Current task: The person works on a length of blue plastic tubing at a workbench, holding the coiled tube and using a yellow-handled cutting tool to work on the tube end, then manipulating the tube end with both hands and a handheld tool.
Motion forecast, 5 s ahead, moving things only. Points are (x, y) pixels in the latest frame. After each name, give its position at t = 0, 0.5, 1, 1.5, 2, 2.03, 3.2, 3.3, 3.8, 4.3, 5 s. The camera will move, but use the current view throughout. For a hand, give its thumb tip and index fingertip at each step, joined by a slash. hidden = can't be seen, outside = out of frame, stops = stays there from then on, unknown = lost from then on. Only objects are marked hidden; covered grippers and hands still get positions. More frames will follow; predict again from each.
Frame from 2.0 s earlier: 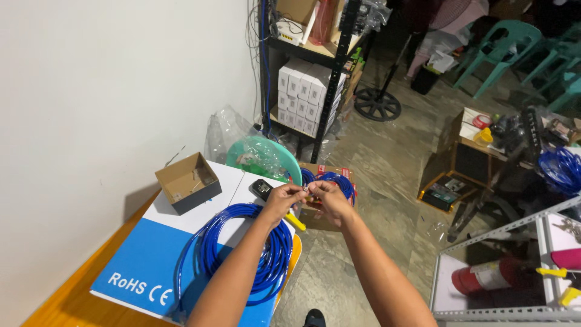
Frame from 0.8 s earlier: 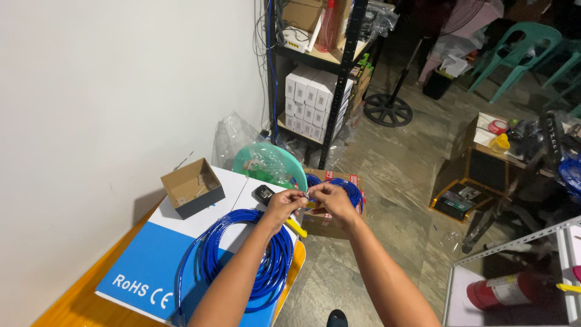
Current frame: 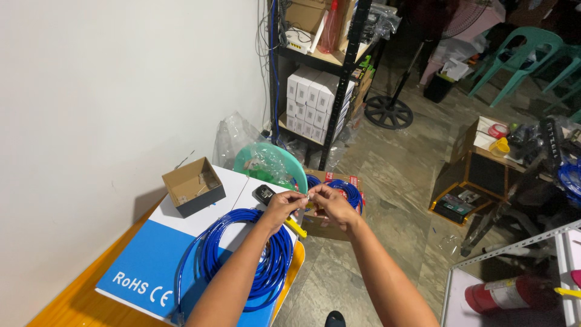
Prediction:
right hand: (311, 195)/(311, 196) (316, 188)/(312, 191) (313, 193)/(313, 185) (307, 203)/(309, 198) (312, 198)/(315, 196) (312, 199)/(315, 196) (315, 195)/(315, 197) (317, 197)/(317, 200) (318, 201)/(317, 202) (317, 202)/(318, 204) (329, 184)/(329, 185)

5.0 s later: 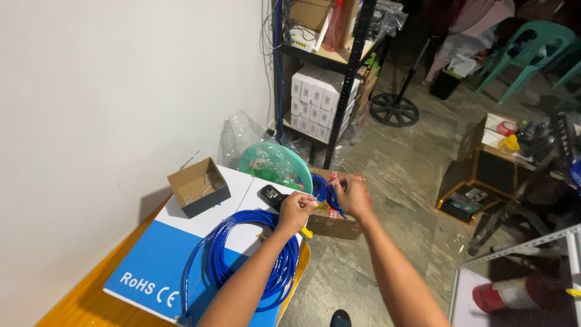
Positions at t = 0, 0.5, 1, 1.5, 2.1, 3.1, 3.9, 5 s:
right hand: (334, 183)/(335, 184) (321, 196)/(319, 199) (319, 196)/(319, 198) (316, 189)/(319, 196) (316, 193)/(316, 195) (326, 191)/(323, 187) (317, 197)/(316, 195) (317, 193)/(321, 188)

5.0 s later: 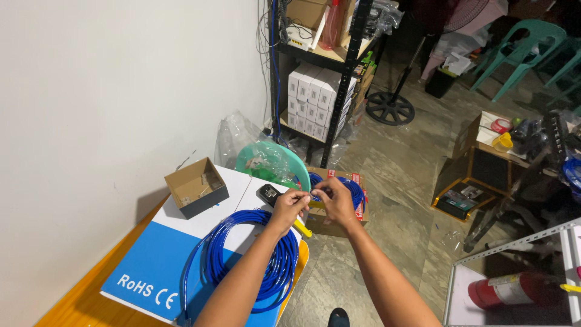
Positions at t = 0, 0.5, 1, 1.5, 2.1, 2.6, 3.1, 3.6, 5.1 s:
right hand: (315, 192)/(319, 188) (313, 194)/(312, 197) (313, 195)/(312, 197) (317, 192)/(315, 194) (319, 193)/(317, 195) (320, 188)/(317, 192) (317, 194)/(316, 196) (320, 192)/(317, 194) (316, 195)/(317, 199)

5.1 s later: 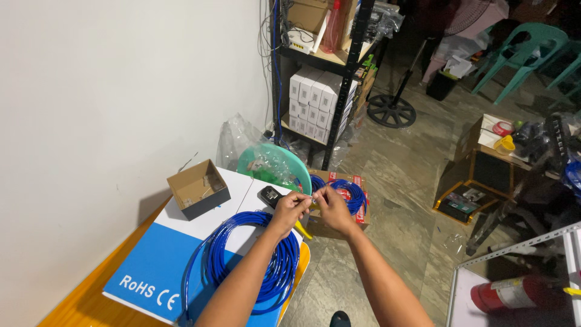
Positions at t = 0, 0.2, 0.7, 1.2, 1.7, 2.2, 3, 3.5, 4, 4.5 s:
right hand: (317, 197)/(318, 201) (315, 192)/(318, 193) (323, 189)/(320, 189) (317, 194)/(316, 198) (325, 186)/(322, 189) (319, 193)/(317, 193) (323, 192)/(323, 185) (314, 202)/(317, 200) (314, 203)/(318, 200) (317, 195)/(318, 192)

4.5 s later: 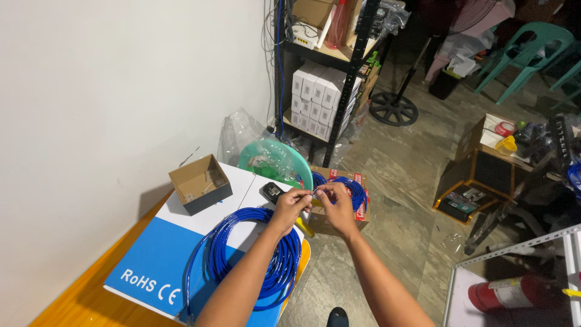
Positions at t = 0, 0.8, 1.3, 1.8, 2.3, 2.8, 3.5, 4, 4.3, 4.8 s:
right hand: (318, 192)/(319, 189) (330, 191)/(327, 184) (318, 202)/(316, 197) (314, 196)/(315, 192) (315, 194)/(313, 194) (314, 193)/(312, 191) (316, 194)/(318, 191) (315, 201)/(313, 192) (317, 200)/(317, 194) (316, 192)/(320, 190)

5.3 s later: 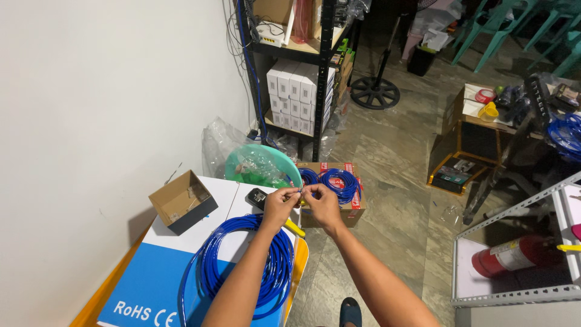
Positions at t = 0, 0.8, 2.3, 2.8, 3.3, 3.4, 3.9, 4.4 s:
right hand: (304, 191)/(305, 191) (302, 191)/(303, 186) (302, 190)/(307, 189) (323, 174)/(324, 176) (305, 180)/(304, 184) (302, 179)/(303, 185) (304, 188)/(302, 184) (301, 192)/(300, 191)

